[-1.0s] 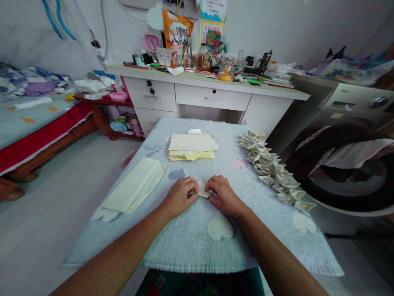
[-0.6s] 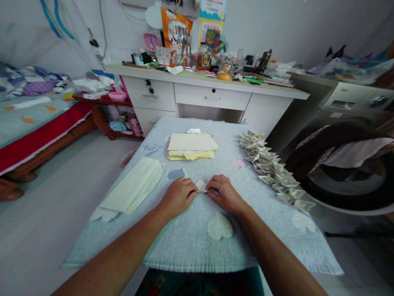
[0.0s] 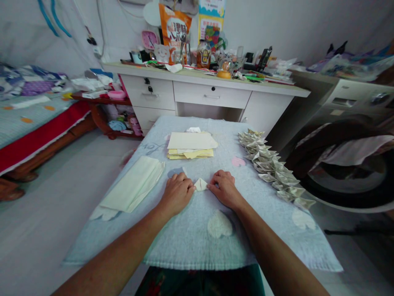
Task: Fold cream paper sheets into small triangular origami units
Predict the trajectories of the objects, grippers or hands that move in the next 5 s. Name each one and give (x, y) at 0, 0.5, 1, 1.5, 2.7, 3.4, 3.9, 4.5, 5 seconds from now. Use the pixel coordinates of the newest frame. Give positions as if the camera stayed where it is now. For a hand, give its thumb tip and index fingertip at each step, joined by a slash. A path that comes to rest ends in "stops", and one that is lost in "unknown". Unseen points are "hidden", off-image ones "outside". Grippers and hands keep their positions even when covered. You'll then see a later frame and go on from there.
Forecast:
left hand: (194, 186)/(192, 190) (194, 187)/(190, 191) (195, 188)/(204, 184) (198, 190)/(204, 187) (193, 189)/(200, 179) (196, 188)/(194, 181) (190, 186)/(187, 181) (194, 189)/(201, 177) (195, 190)/(203, 184)
right hand: (208, 186)/(210, 188) (208, 185)/(211, 188) (207, 186)/(211, 188) (210, 185)/(212, 186) (204, 186)/(202, 187) (203, 185)/(203, 186) (200, 186)/(202, 187) (201, 188)/(205, 183) (213, 186)/(214, 179)

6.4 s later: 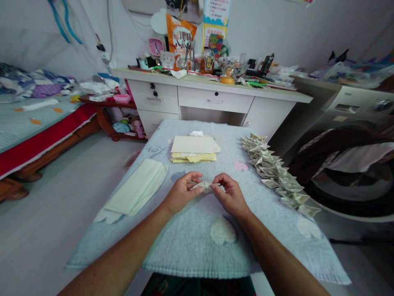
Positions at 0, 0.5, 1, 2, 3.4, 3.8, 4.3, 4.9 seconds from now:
left hand: (203, 188)/(202, 177) (201, 187)/(200, 186) (201, 191)/(205, 188) (207, 193)/(203, 177) (208, 191)/(206, 190) (210, 195)/(208, 193) (209, 196)/(208, 193) (206, 196)/(206, 190)
right hand: (213, 185)/(214, 186) (208, 193)/(209, 193) (205, 195)/(210, 194) (208, 191)/(212, 186) (207, 188)/(209, 189) (208, 187)/(211, 189) (210, 184)/(211, 190) (213, 185)/(213, 181)

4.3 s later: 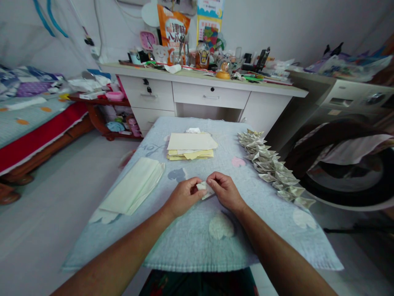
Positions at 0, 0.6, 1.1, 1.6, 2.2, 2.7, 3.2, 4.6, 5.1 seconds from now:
left hand: (207, 192)/(206, 189) (204, 192)/(203, 186) (204, 189)/(202, 183) (195, 193)/(202, 188) (200, 193)/(201, 196) (199, 193)/(201, 194) (201, 194)/(199, 198) (199, 190)/(196, 192) (197, 188)/(196, 192)
right hand: (208, 181)/(208, 186) (211, 181)/(210, 178) (208, 191)/(206, 187) (211, 192)/(206, 192) (206, 193)/(202, 193) (207, 191)/(203, 194) (208, 192)/(205, 191) (205, 187)/(208, 190) (207, 186)/(209, 189)

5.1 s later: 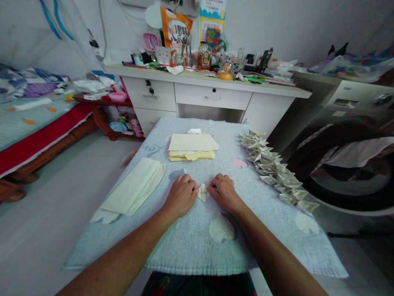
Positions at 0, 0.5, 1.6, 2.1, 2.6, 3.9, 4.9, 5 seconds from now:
left hand: (197, 189)/(197, 193) (196, 189)/(196, 193) (197, 191)/(200, 187) (198, 194)/(200, 190) (200, 191)/(199, 194) (198, 188)/(196, 191) (198, 190)/(205, 186) (198, 190)/(205, 186)
right hand: (208, 187)/(210, 191) (208, 187)/(210, 190) (206, 189)/(208, 188) (205, 194)/(202, 188) (204, 192)/(203, 192) (208, 187)/(211, 191) (205, 190)/(212, 187) (208, 190)/(214, 186)

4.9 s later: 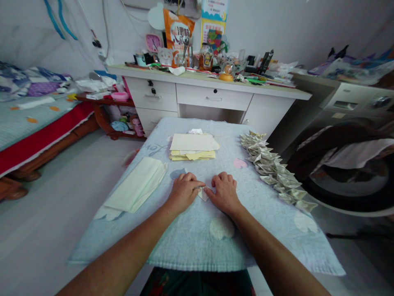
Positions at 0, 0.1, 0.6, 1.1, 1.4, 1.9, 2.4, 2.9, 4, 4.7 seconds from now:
small folded cream paper: (203, 193) (202, 193) (202, 191) (205, 186) (207, 188) (209, 195) (206, 180) (205, 188) (203, 194) (202, 192)
left hand: (199, 189)/(206, 185) (199, 189)/(206, 186) (199, 189)/(205, 180) (203, 187)/(203, 187) (207, 188)/(201, 187) (207, 193)/(203, 194) (205, 185)/(199, 185) (202, 189)/(203, 188) (198, 198)/(200, 201) (200, 192)/(198, 197)
right hand: (206, 189)/(213, 186) (209, 189)/(214, 185) (207, 190)/(211, 185) (206, 188)/(208, 183) (205, 186)/(207, 188) (207, 183)/(209, 190) (204, 188)/(204, 186) (212, 189)/(209, 187) (206, 198)/(205, 202) (206, 193)/(208, 196)

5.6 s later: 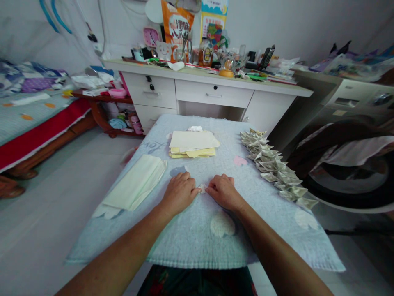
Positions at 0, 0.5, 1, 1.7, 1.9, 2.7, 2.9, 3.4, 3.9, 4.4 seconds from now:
left hand: (200, 190)/(194, 193) (199, 190)/(198, 189) (200, 191)/(200, 191) (202, 193)/(205, 189) (202, 194)/(205, 192) (203, 192)/(204, 193) (203, 189)/(204, 190) (204, 186)/(201, 188) (206, 190)/(201, 189) (202, 184)/(199, 186)
right hand: (206, 189)/(211, 192) (206, 189)/(211, 191) (207, 191)/(206, 189) (209, 190)/(208, 192) (209, 192)/(207, 193) (207, 189)/(207, 191) (208, 189)/(206, 185) (205, 189)/(206, 192) (206, 189)/(208, 194) (211, 187)/(208, 186)

